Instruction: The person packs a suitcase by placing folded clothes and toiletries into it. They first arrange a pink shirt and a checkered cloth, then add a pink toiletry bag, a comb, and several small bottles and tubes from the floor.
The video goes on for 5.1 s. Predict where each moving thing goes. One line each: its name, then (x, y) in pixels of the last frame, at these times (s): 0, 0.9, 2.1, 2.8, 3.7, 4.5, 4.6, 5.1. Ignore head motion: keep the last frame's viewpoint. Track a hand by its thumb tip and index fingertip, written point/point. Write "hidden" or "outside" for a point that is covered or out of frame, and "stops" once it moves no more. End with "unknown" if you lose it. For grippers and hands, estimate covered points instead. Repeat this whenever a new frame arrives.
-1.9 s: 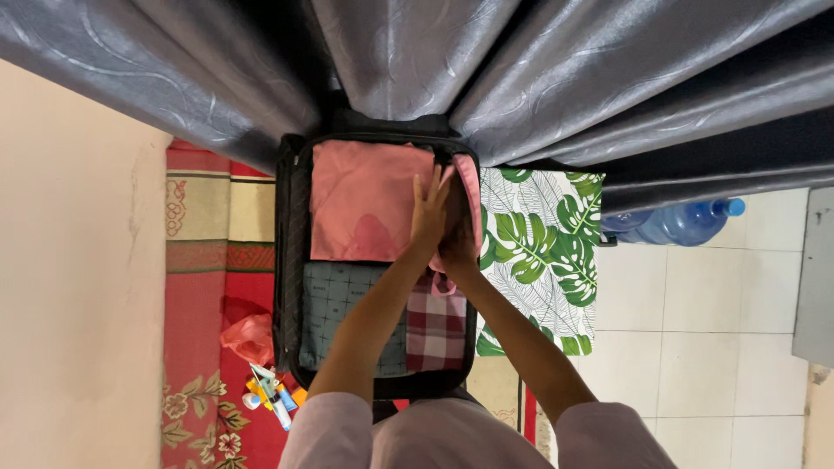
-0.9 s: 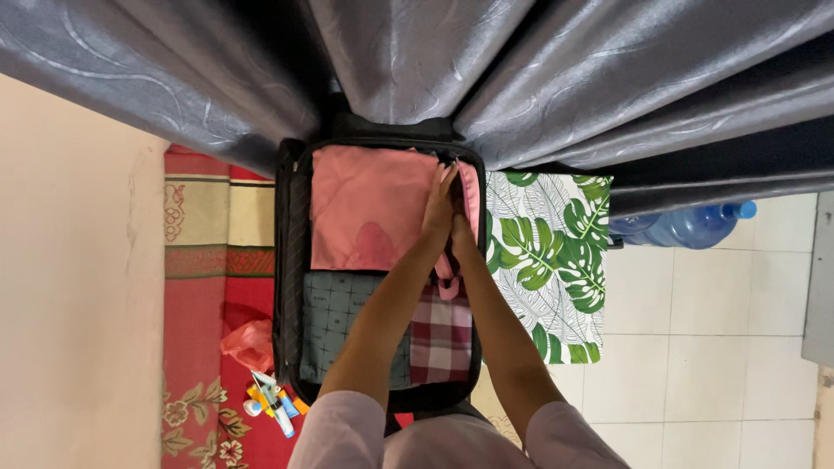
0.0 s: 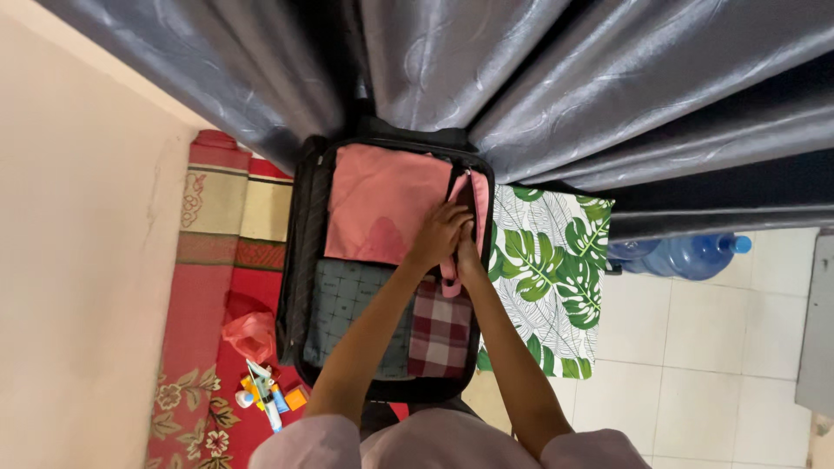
left hand: (460, 230)/(469, 216) (418, 255)/(423, 243) (170, 448)/(161, 433) outside outside outside outside (235, 460)/(227, 454)
right hand: (468, 221)/(450, 218) (484, 254)/(476, 245) (221, 351)/(219, 345) outside outside outside (174, 466)/(175, 464) (225, 407)/(225, 406)

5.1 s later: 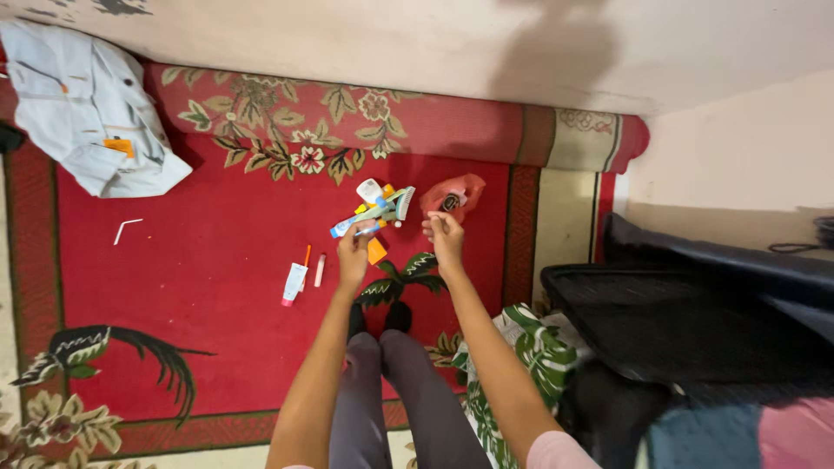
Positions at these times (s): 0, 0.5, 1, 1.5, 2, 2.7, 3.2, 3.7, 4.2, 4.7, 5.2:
squat white bottle with blue cap: (371, 193) (371, 193) (373, 193) (371, 205) (358, 199) (352, 203) (366, 193) (440, 295) (691, 365) outside outside
pale green comb: (388, 202) (388, 202) (388, 202) (384, 205) (380, 208) (385, 194) (434, 154) (537, 247) (726, 359) outside outside
left hand: (365, 233)/(372, 222) (365, 221)/(367, 215) (367, 220)/(369, 209) (373, 214)/(369, 196) (366, 202)/(359, 188) (363, 203)/(355, 192) (387, 195)/(375, 173) (459, 301)/(451, 260) (688, 376)/(704, 339) outside outside
right hand: (435, 216)/(430, 213) (397, 205)/(396, 201) (383, 206)/(388, 199) (386, 198)/(385, 193) (391, 200)/(389, 195) (398, 214)/(401, 205) (428, 199)/(427, 181) (519, 303)/(515, 284) (688, 405)/(681, 374) outside outside

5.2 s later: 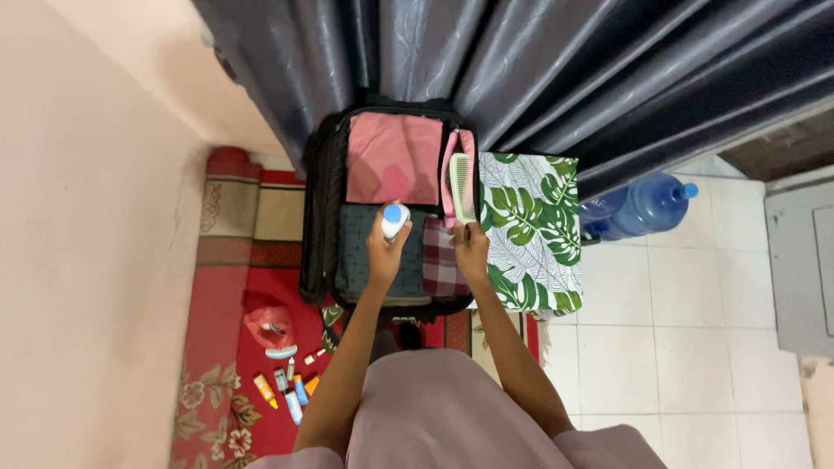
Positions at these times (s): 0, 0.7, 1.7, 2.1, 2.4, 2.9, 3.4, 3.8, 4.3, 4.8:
squat white bottle with blue cap: (394, 219) (406, 196) (461, 173) (460, 161) stops
pale green comb: (461, 189) (473, 192) (485, 179) (483, 178) (479, 180) (468, 186) (458, 178) (455, 177) (452, 186) hidden
left hand: (407, 223)/(397, 205) (419, 205)/(412, 186) (468, 179)/(453, 170) (468, 172)/(455, 164) (466, 168)/(457, 160) (459, 161)/(457, 157) (452, 178)/(455, 178) (452, 180)/(447, 174) stops
right hand: (457, 224)/(455, 229) (465, 224)/(461, 230) (478, 206)/(476, 212) (478, 203)/(475, 209) (476, 205)/(471, 212) (465, 212)/(466, 220) (456, 202)/(455, 204) (449, 186)/(450, 191) stops

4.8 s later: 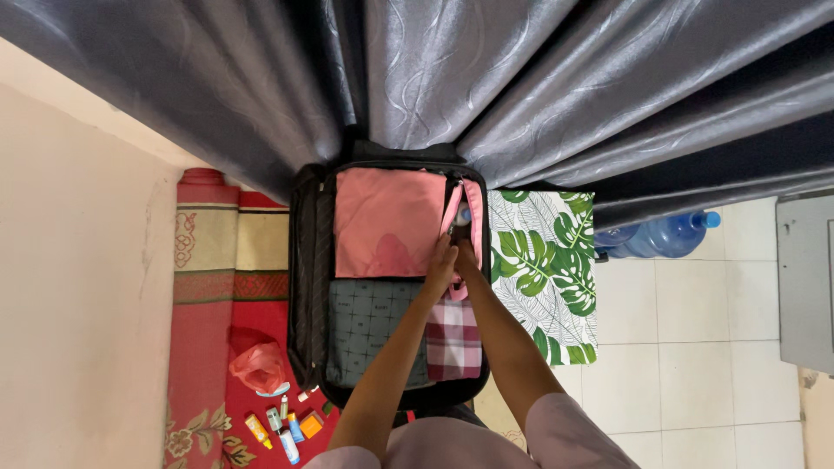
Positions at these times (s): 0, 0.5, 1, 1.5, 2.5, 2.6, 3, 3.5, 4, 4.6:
left hand: (456, 244)/(448, 230) (441, 240)/(446, 233) (394, 254)/(395, 237) (356, 301)/(356, 287) outside outside outside outside outside outside
right hand: (447, 243)/(447, 242) (456, 251)/(454, 243) (464, 257)/(460, 248) (434, 279)/(427, 269) outside outside outside outside outside outside

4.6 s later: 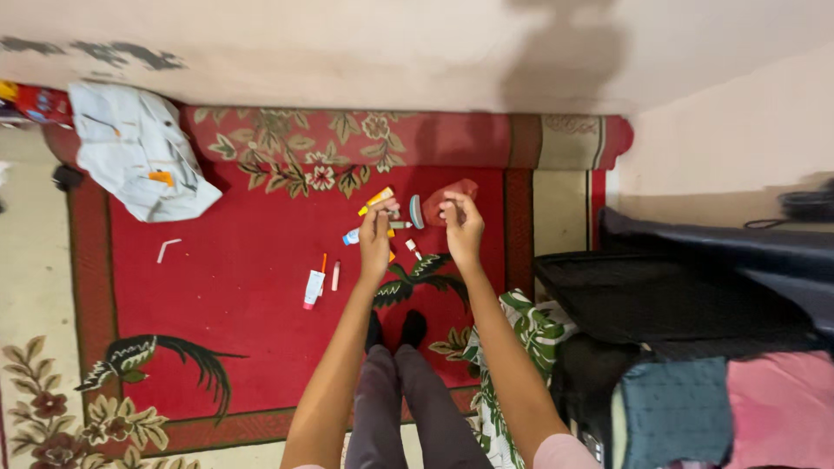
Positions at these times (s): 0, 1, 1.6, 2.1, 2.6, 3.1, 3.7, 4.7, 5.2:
tall pale bottle with blue cap: (353, 236) (364, 235) (364, 239) (370, 237) (393, 232) (427, 259) (483, 278) (583, 269) (716, 343)
yellow spray bottle: (377, 199) (377, 199) (373, 211) (374, 209) (416, 207) (480, 237) (558, 275) (639, 295) (771, 407)
left hand: (382, 211)/(393, 203) (368, 239)/(366, 225) (359, 243)/(359, 234) (363, 239)/(367, 232) (400, 242)/(393, 221) (446, 259)/(429, 232) (487, 275)/(477, 246) (572, 268)/(574, 236) (686, 340)/(699, 307)
right hand: (449, 205)/(446, 196) (403, 211)/(401, 206) (386, 217)/(380, 201) (368, 217)/(376, 205) (403, 209)/(415, 200) (440, 229)/(462, 220) (511, 254)/(534, 246) (590, 262)/(605, 268) (715, 350)/(719, 363)

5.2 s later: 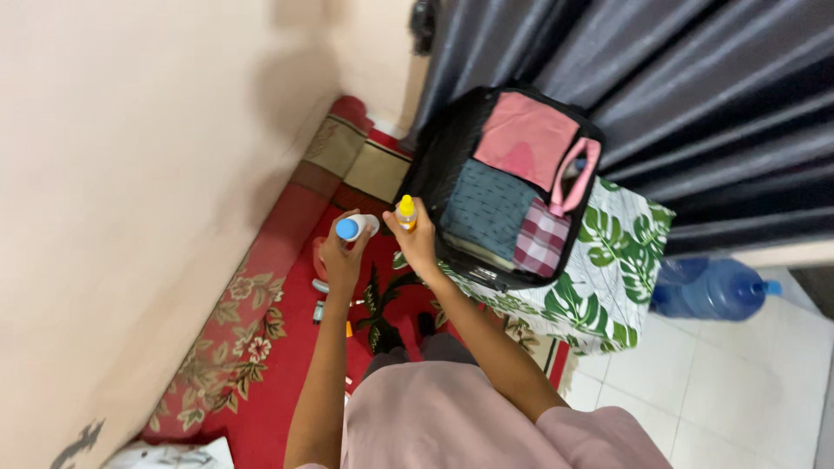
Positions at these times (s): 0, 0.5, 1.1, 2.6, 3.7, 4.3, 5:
tall pale bottle with blue cap: (356, 227) (444, 207) (540, 180) (567, 171) (567, 170) (564, 183) (565, 188)
yellow spray bottle: (407, 212) (500, 209) (585, 194) (589, 184) hidden (566, 192) (566, 194)
left hand: (370, 227)/(357, 211) (457, 210)/(449, 194) (551, 185)/(546, 170) (576, 174)/(567, 163) (566, 181)/(567, 160) (561, 190)/(561, 180) (567, 180)/(568, 176)
right hand: (387, 212)/(400, 210) (481, 204)/(491, 205) (567, 188)/(577, 193) (575, 181)/(589, 182) (557, 192)/(567, 193) stops

